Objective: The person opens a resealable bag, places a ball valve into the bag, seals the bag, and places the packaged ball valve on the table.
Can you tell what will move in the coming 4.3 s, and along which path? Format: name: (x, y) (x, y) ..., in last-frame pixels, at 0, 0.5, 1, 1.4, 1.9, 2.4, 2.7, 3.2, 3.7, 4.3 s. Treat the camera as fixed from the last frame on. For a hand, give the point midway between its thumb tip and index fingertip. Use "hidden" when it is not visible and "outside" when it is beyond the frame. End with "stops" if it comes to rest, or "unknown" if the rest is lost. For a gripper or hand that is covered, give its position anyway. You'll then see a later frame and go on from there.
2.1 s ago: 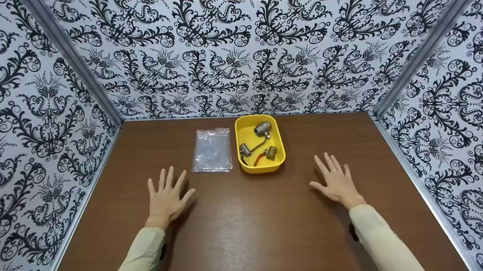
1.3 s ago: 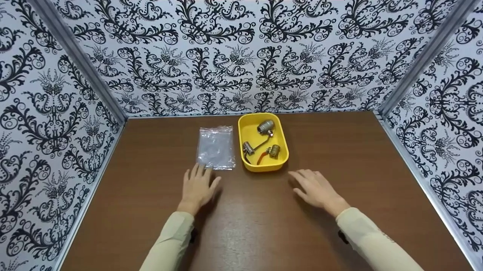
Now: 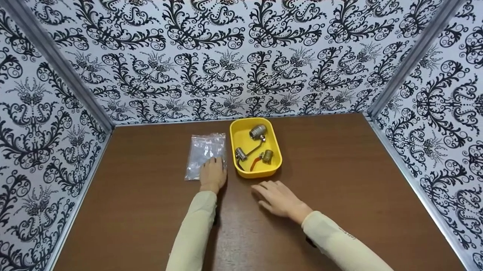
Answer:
clear resealable bag: (206, 157) (205, 161) (204, 163) (203, 166) (208, 171) (223, 180) (235, 178) (238, 181) stops
left hand: (224, 166) (224, 168) (222, 169) (220, 169) (225, 171) (242, 181) (247, 188) (255, 194) stops
right hand: (256, 196) (254, 197) (255, 196) (257, 193) (255, 191) (250, 182) (256, 183) (257, 189) (259, 195) (259, 197)

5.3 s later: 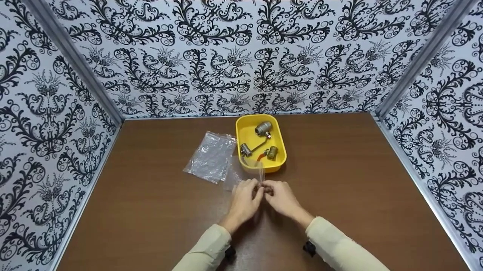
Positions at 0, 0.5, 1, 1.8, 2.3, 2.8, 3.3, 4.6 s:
clear resealable bag: (244, 177) (242, 179) (243, 180) (246, 191) (250, 191) (249, 189) (244, 188) (232, 189)
left hand: (263, 191) (260, 187) (260, 184) (261, 188) (259, 184) (256, 183) (251, 179) (240, 181)
right hand: (263, 192) (263, 193) (262, 192) (267, 178) (267, 178) (267, 180) (264, 181) (261, 159)

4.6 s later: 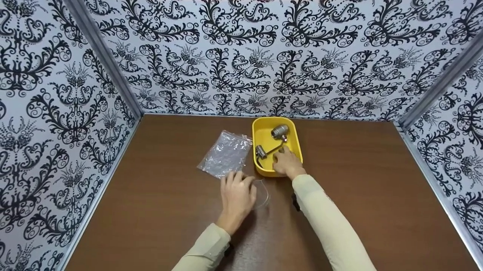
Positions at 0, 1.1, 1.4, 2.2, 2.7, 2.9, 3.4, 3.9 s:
brass ball valve with red handle: (279, 156) (276, 153) (275, 147) (278, 157) (277, 183) (275, 188) (270, 197) (267, 197)
right hand: (276, 162) (279, 156) (277, 148) (280, 158) (278, 183) (277, 188) (271, 196) (269, 196)

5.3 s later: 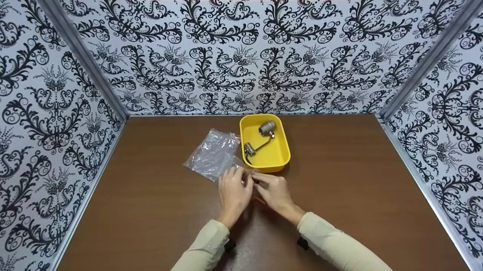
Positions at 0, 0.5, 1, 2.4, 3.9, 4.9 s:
clear resealable bag: (234, 173) (232, 173) (231, 179) (246, 181) (267, 188) (263, 189)
brass ball valve with red handle: (252, 187) (251, 186) hidden (245, 191) (264, 200) (262, 199)
left hand: (250, 177) (253, 180) (252, 179) (246, 169) (262, 180) (261, 180)
right hand: (254, 181) (252, 188) (250, 187) (259, 189) (288, 174) (267, 179)

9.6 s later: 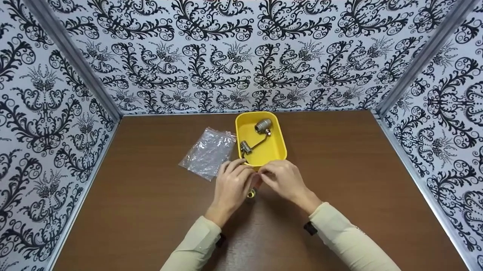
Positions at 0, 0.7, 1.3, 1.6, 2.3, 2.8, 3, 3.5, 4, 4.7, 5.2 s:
left hand: (257, 175) (253, 174) (251, 175) (251, 174) (252, 174) (251, 175) (251, 175) (252, 174) (252, 175) (251, 175) (246, 173)
right hand: (261, 175) (262, 175) (264, 175) (261, 176) (266, 176) (269, 176) (268, 175) (271, 177) stops

